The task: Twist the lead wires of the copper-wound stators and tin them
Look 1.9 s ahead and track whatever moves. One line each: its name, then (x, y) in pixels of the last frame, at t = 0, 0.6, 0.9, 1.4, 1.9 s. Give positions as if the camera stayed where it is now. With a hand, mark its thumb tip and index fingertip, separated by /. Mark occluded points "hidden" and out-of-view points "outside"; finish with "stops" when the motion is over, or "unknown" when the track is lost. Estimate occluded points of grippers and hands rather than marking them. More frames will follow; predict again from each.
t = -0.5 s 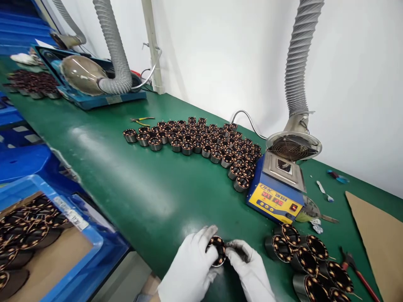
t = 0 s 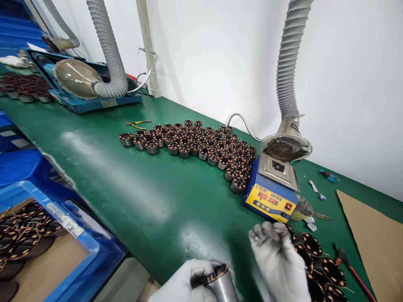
copper-wound stator: (213, 257) (210, 266) (210, 260) (217, 257) (212, 265)
right hand: (275, 234)/(261, 233) (218, 255)/(204, 251) (218, 249)/(206, 244) (225, 239)/(205, 242) (219, 251)/(202, 251)

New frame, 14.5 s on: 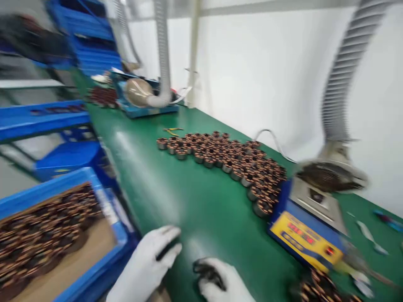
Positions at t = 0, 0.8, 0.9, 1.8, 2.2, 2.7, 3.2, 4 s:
copper-wound stator: hidden (239, 284) (236, 283) (240, 285) (245, 288) (247, 286) (247, 290) (233, 285)
left hand: (175, 246)/(175, 232) outside/(238, 270) outside/(242, 280) outside/(243, 276) (233, 252)/(239, 261) (233, 242)/(237, 251) (235, 247)/(234, 250) (232, 237)/(232, 237)

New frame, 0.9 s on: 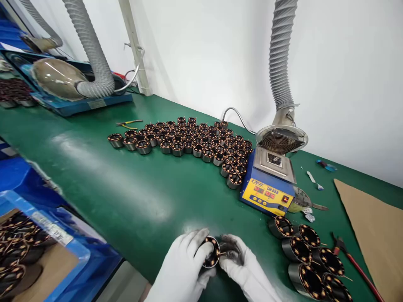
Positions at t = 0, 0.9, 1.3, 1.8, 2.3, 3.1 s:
left hand: (206, 269)/(214, 247) (214, 270)/(215, 243) (202, 227)/(209, 233) (202, 219)/(207, 225) (204, 223)/(204, 225) (199, 215)/(201, 215)
right hand: (219, 255)/(219, 239) (223, 252)/(206, 243) (221, 250)/(207, 242) (224, 242)/(204, 243) (225, 240)/(203, 250) (197, 260)/(208, 248)

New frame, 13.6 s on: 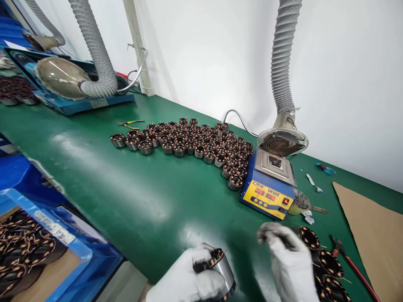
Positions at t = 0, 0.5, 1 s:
copper-wound stator: (218, 273) (214, 248) (216, 245)
left hand: (221, 266)/(223, 264) (214, 263)/(220, 239) (213, 226)/(216, 225)
right hand: (261, 235)/(261, 232) (222, 249)/(215, 240) (219, 249)/(209, 234)

